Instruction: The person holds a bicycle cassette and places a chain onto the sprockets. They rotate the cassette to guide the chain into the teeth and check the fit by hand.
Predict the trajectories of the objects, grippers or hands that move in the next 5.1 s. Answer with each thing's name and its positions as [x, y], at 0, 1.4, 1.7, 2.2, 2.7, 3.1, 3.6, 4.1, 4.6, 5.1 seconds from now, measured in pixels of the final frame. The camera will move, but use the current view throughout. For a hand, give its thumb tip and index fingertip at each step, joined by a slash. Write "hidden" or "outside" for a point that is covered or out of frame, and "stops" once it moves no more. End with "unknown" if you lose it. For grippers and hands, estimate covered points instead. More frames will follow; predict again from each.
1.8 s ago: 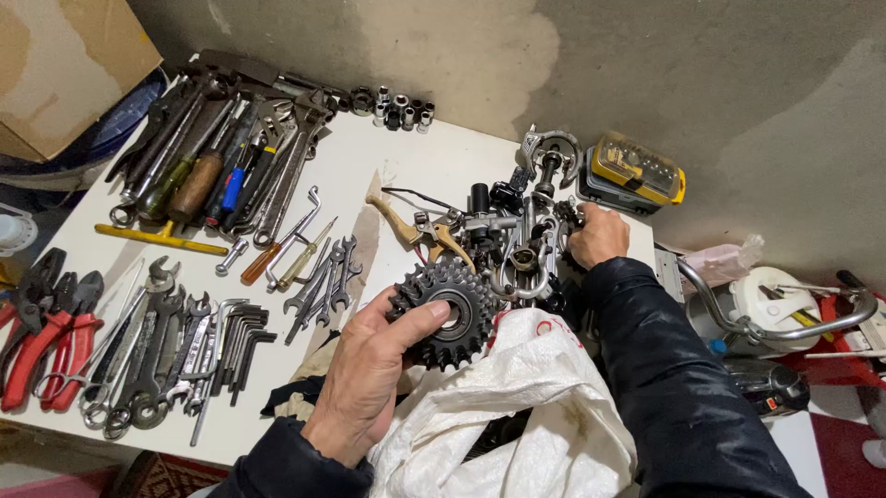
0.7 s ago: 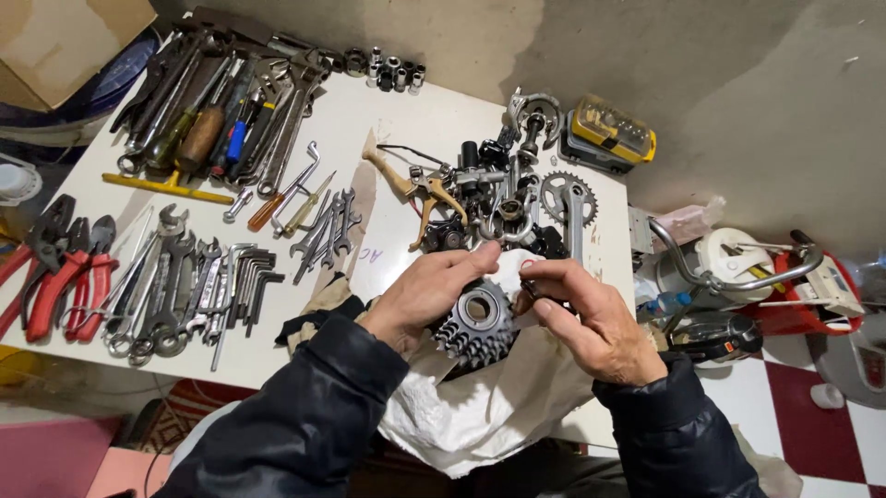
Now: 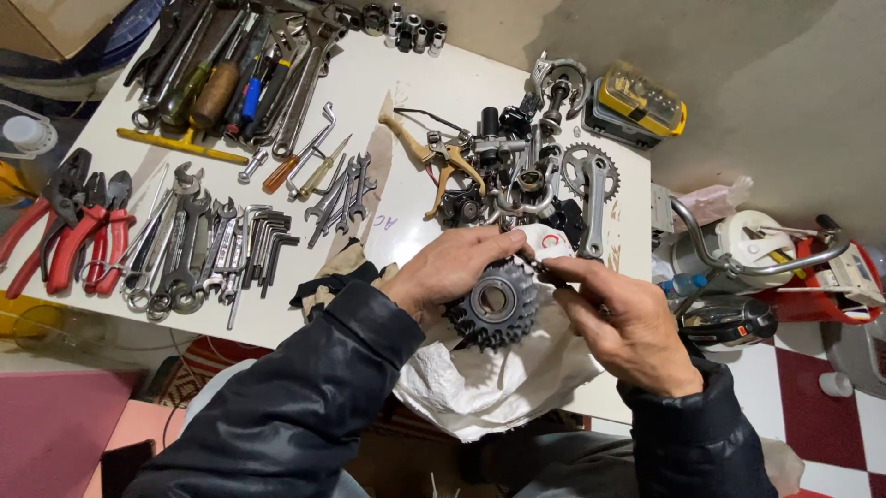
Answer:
dark metal bicycle cassette: [493, 303] [514, 319] [513, 319] [514, 310] [512, 306] [518, 307] [522, 315] [524, 315] [528, 315] [537, 303]
dark bicycle chain: [540, 266] [556, 276] [545, 283] [542, 278] [607, 261] [608, 261] [611, 262] [615, 262] [619, 262] [631, 284]
left hand: [541, 232]/[532, 271] [530, 319]/[539, 282] [531, 327]/[536, 279] [537, 320]/[533, 270] [544, 316]/[531, 261] [546, 310]/[533, 261] [542, 289]/[534, 266] [528, 270]/[532, 271] [530, 266]/[538, 270] [534, 265]/[543, 262]
right hand: [559, 292]/[540, 258] [568, 283]/[556, 264] [547, 288]/[538, 273] [548, 280]/[550, 275] [539, 281]/[537, 272] [543, 286]/[542, 275] [546, 293]/[539, 274] [549, 297]/[539, 275] [554, 294]/[549, 275] [525, 334]/[550, 256]

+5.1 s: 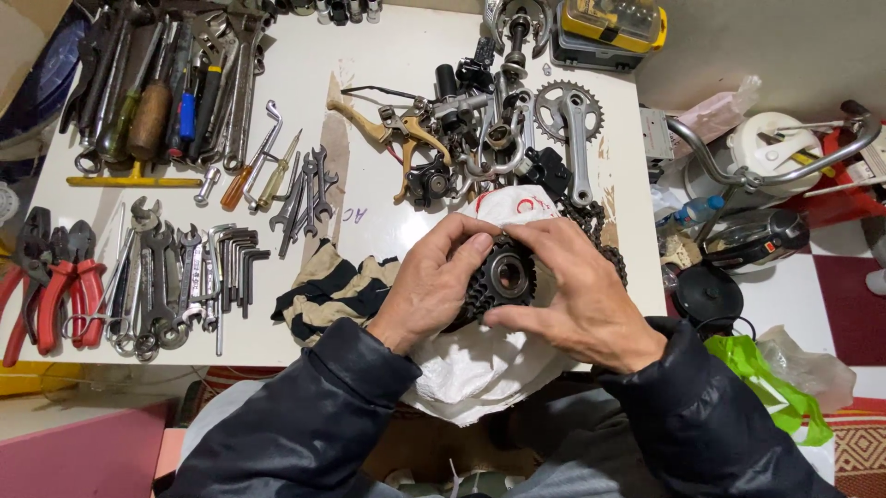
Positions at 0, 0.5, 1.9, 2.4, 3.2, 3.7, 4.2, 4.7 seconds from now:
dark metal bicycle cassette: [500, 278] [509, 274] [508, 278] [513, 276] [516, 275] [518, 277] stops
dark bicycle chain: [598, 238] [590, 217] [604, 233] [609, 233] [607, 230] [609, 228] [604, 225] [612, 228]
left hand: [491, 237]/[503, 231] [505, 263]/[503, 231] [497, 223]/[502, 215] [509, 224]/[511, 210] [499, 227]/[509, 224] [496, 229]/[510, 222] [494, 226]/[507, 229] [509, 233]/[512, 233]
right hand: [489, 315]/[504, 225] [498, 312]/[506, 228] [509, 320]/[508, 228] [512, 317]/[511, 225] [510, 315]/[510, 227] [520, 314]/[511, 225] [520, 318]/[508, 231] [516, 321]/[515, 234]

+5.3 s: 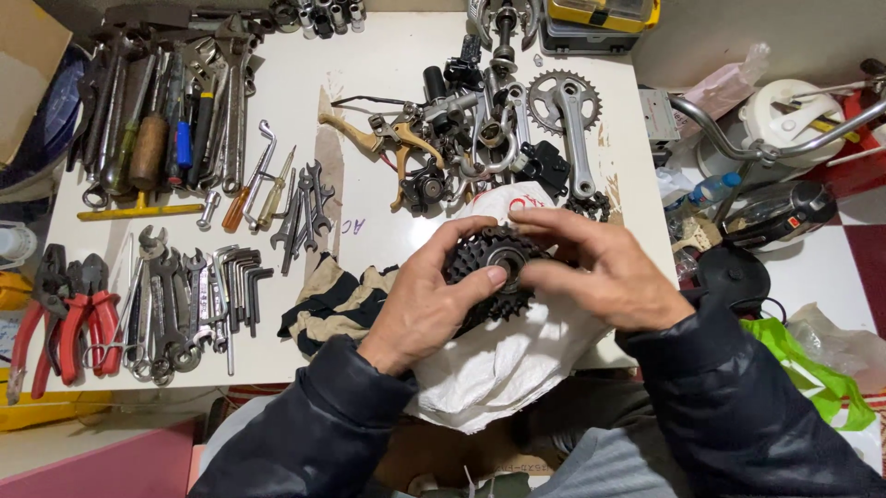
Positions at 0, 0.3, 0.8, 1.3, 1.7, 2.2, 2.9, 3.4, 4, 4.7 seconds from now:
dark metal bicycle cassette: [491, 270] [499, 282] [491, 276] [479, 272] [438, 241] [407, 227] [419, 227] [469, 224] [443, 213] [470, 229]
dark bicycle chain: [591, 209] [598, 207] [596, 205] [594, 205] [612, 235] [490, 236] [596, 244] [606, 248] [612, 247] [620, 243]
left hand: [505, 273]/[494, 221] [511, 277]/[509, 228] [497, 246]/[497, 229] [476, 235]/[481, 226] [447, 220]/[454, 207] [381, 201]/[391, 184] [389, 193]/[390, 166] [431, 221]/[454, 206] [431, 221]/[442, 196] [464, 238]/[462, 211]
right hand: [523, 274]/[508, 222] [530, 245]/[513, 232] [527, 266]/[507, 233] [523, 261]/[507, 236] [498, 279]/[485, 219] [518, 249]/[491, 217] [466, 268]/[464, 205] [457, 274]/[491, 182] [468, 290]/[481, 185] [478, 277]/[498, 179]

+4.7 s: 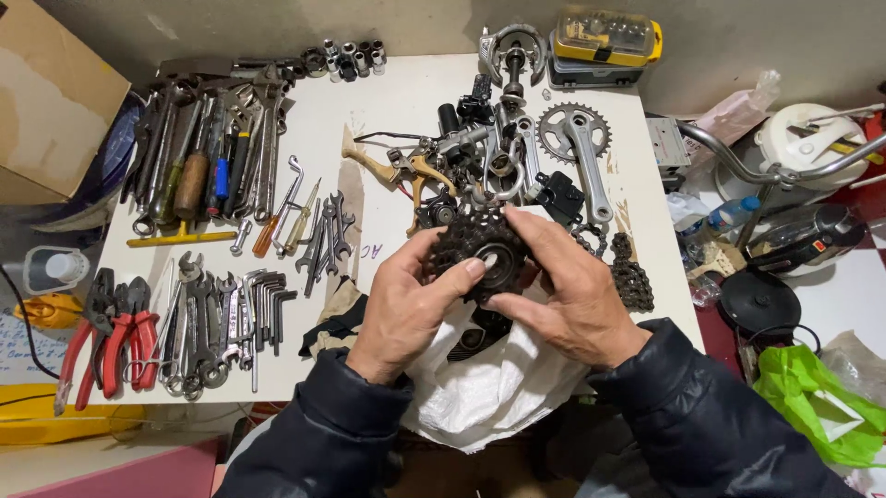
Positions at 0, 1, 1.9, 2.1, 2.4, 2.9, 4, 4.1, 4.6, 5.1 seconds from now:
dark metal bicycle cassette: [482, 256] [479, 263] [467, 253] [470, 254] [467, 251] [460, 240] [455, 240] [456, 240] [445, 236] [442, 233]
dark bicycle chain: [623, 268] [628, 269] [628, 270] [629, 271] [630, 273] [635, 280] [636, 281] [637, 281] stops
left hand: [476, 264]/[475, 239] [478, 257]/[467, 248] [466, 245]/[426, 206] [512, 304]/[454, 207] [505, 294]/[455, 201] [498, 275]/[441, 197] [490, 269]/[431, 192] [492, 269]/[432, 192] [482, 263]/[418, 187] [481, 257]/[414, 186]
right hand: [490, 301]/[507, 210] [491, 310]/[505, 228] [502, 277]/[506, 226] [504, 270]/[505, 228] [516, 274]/[506, 233] [517, 274]/[501, 234] [518, 276]/[500, 237] [517, 277]/[498, 236] [526, 278]/[502, 235] [498, 290]/[490, 240]

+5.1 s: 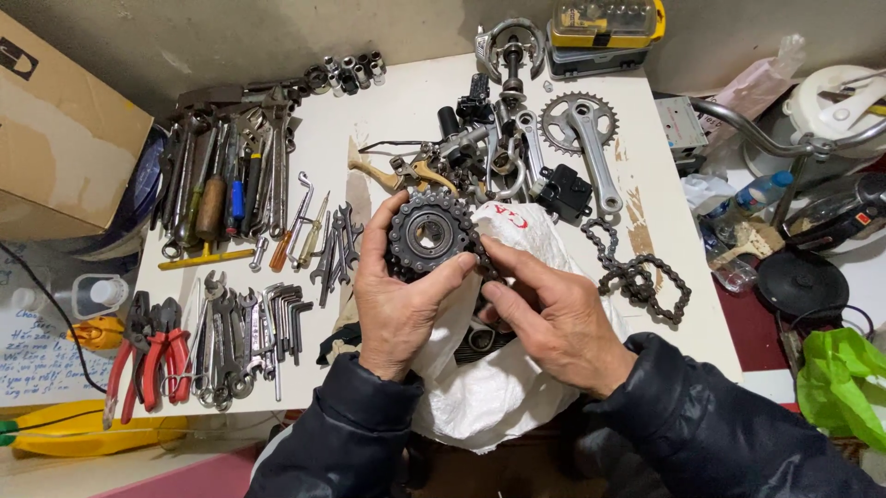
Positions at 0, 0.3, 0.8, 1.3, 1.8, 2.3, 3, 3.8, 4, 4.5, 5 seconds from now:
dark metal bicycle cassette: [431, 237] [443, 230] [443, 240] [448, 237] [464, 235] [462, 236] [457, 229] [480, 239] [474, 242] [480, 236] [475, 260]
dark bicycle chain: [633, 278] [632, 273] [622, 273] [620, 272] [627, 276] [637, 279] [645, 277] [651, 267] [644, 270] [641, 277] [639, 266]
left hand: [471, 258]/[400, 192] [447, 240]/[392, 190] [459, 268]/[406, 213] [468, 260]/[406, 226] [450, 245]/[452, 231] [456, 247]/[445, 224] [442, 239]/[437, 222] [477, 249]/[456, 221] [476, 254]/[455, 228] [482, 243]/[466, 233] [498, 277]/[472, 233]
right hand: [490, 290]/[477, 240] [488, 293]/[488, 223] [497, 279]/[488, 227] [489, 285]/[497, 229] [488, 274]/[512, 204] [505, 262]/[503, 208] [509, 260]/[495, 218] [511, 257]/[514, 209] [510, 260]/[512, 208] [483, 278]/[518, 204] [494, 283]/[481, 223]

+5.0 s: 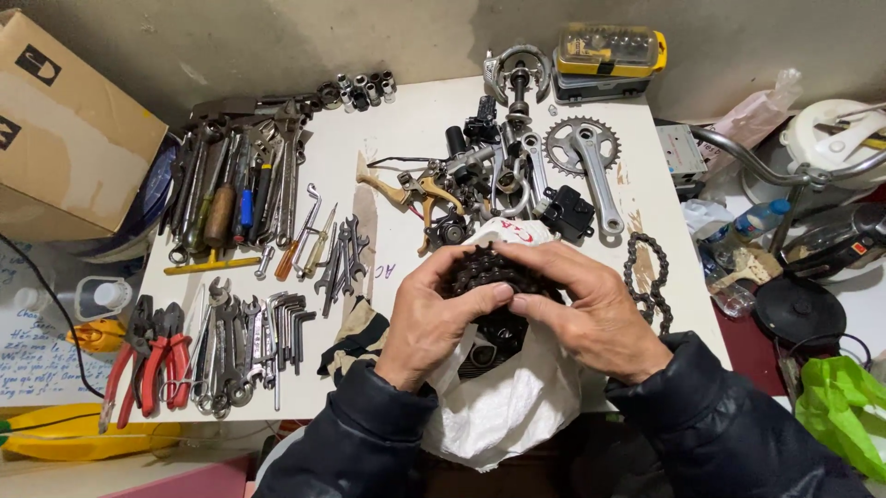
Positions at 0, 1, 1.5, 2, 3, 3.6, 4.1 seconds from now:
dark metal bicycle cassette: [487, 275] [500, 274] [501, 262] [500, 272] [473, 253] [491, 265] [483, 259]
dark bicycle chain: [647, 286] [552, 279] [537, 265] [539, 269] [522, 270] [524, 264] [530, 264]
left hand: [509, 292]/[484, 248] [511, 298]/[492, 252] [497, 282]/[478, 238] [498, 285]/[480, 246] [452, 241]/[445, 224] [493, 273]/[452, 210] [477, 254]/[456, 215]
right hand: [506, 298]/[494, 239] [523, 299]/[530, 221] [532, 296]/[516, 250] [538, 297]/[528, 242] [497, 297]/[516, 220] [528, 291]/[526, 218] [522, 280]/[536, 225]

